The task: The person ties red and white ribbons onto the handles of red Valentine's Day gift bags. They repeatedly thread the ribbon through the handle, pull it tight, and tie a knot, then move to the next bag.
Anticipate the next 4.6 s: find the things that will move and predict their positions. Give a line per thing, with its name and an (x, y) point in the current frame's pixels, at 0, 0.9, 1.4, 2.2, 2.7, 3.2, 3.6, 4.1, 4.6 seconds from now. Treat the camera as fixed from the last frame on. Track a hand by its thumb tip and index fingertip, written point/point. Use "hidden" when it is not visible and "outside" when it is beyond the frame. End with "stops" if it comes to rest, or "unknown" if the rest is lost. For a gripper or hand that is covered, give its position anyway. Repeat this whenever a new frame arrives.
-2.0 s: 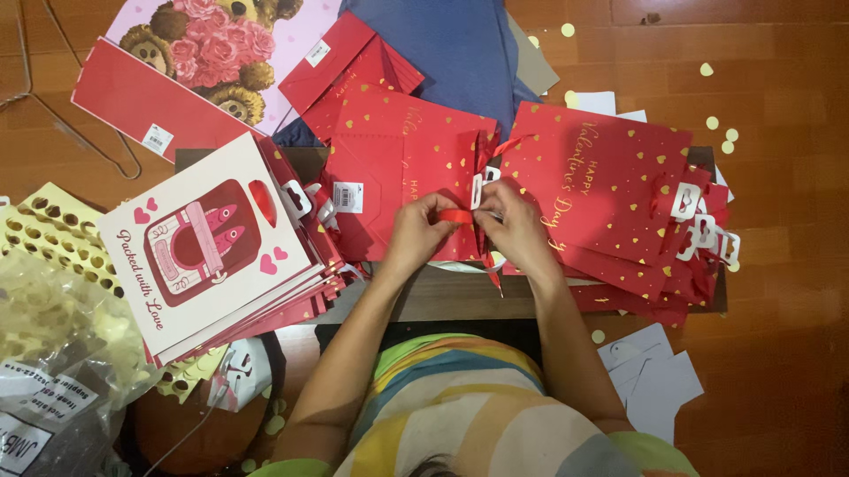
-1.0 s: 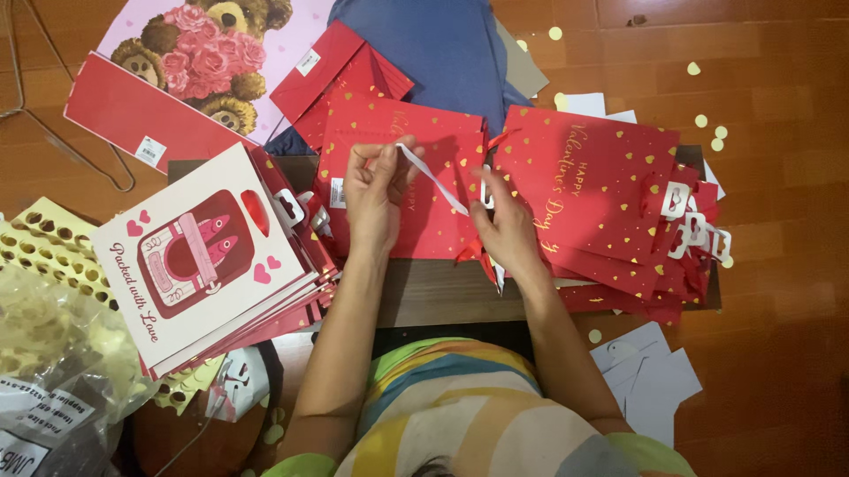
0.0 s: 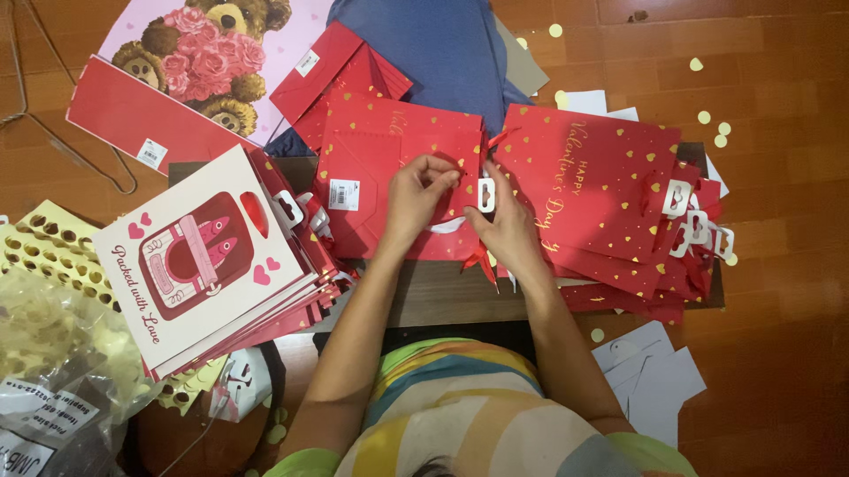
small red gift bag with gold hearts: (401, 196) (401, 199) (400, 198) (401, 199) (402, 200) (399, 193) (405, 190) (414, 193) (427, 198)
white ribbon: (447, 225) (448, 230) (445, 226) (456, 206) (470, 195) (457, 183) (500, 189) (483, 181) hidden
left hand: (454, 174)/(451, 171) (467, 177)/(459, 181) (452, 163)/(463, 175) (444, 161)/(459, 169) (485, 209)/(458, 169) (449, 198)/(449, 162) (452, 229)/(463, 177) (441, 215)/(451, 164) (458, 226)/(474, 183)
right hand: (467, 208)/(490, 159) (487, 194)/(471, 176) (477, 194)/(472, 182) (526, 164)/(522, 161) (532, 170)/(529, 163) (479, 228)/(467, 225) (460, 225)/(457, 218) (501, 239)/(488, 220) (458, 251)/(451, 231)

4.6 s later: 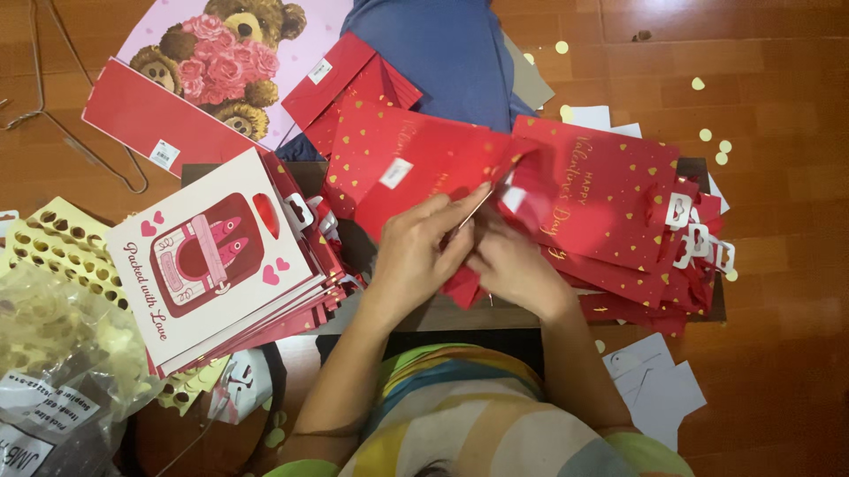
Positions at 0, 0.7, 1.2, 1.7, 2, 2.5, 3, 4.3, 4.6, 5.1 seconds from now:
small red gift bag with gold hearts: (438, 199) (444, 212) (450, 216) (473, 229) (466, 257) (422, 274) stops
small red gift bag with gold hearts: (365, 143) (365, 143) (365, 143) (365, 143) (365, 143) (404, 170) (399, 167) (474, 152) (477, 168) (467, 161)
white ribbon: hidden hidden hidden (518, 243) (527, 261) (481, 269) stops
red ribbon: hidden hidden hidden hidden hidden hidden (459, 174) (498, 190) (494, 199) (490, 206)
left hand: (469, 227)/(486, 185) (472, 240)/(492, 192) (484, 246)/(501, 199) (447, 197)/(450, 170) (430, 189)/(431, 164) (476, 218)/(451, 179) (472, 211)/(449, 174) (489, 256)/(476, 192) (483, 252)/(479, 203) (483, 207)/(484, 192)
right hand: (467, 253)/(459, 233) (503, 227)/(494, 208) (568, 209)/(573, 173) (530, 216)/(548, 167) (531, 237)/(537, 180) (483, 151)/(491, 125) (474, 160)/(478, 147) (529, 180)/(541, 174) (516, 180)/(530, 182) (505, 197)/(514, 199)

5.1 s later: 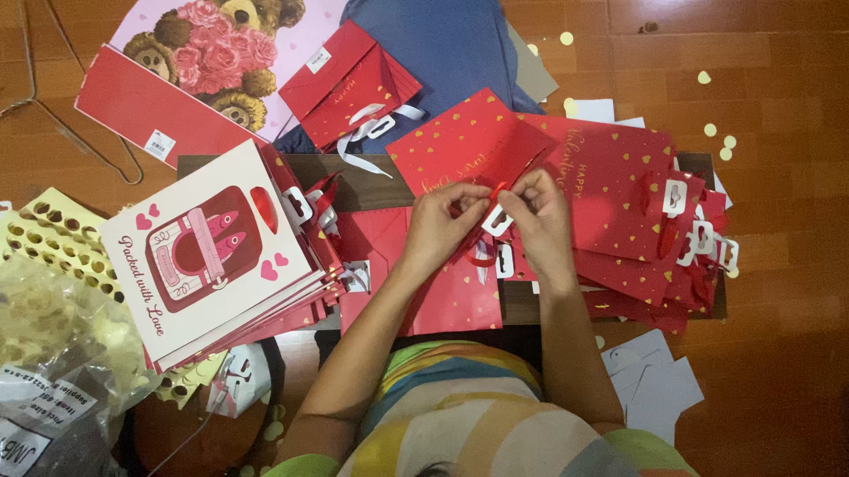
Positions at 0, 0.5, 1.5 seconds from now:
red ribbon: (491, 201) (498, 190) (510, 181)
right hand: (506, 192)/(515, 194) (520, 188)/(522, 191) (533, 179)/(537, 178)

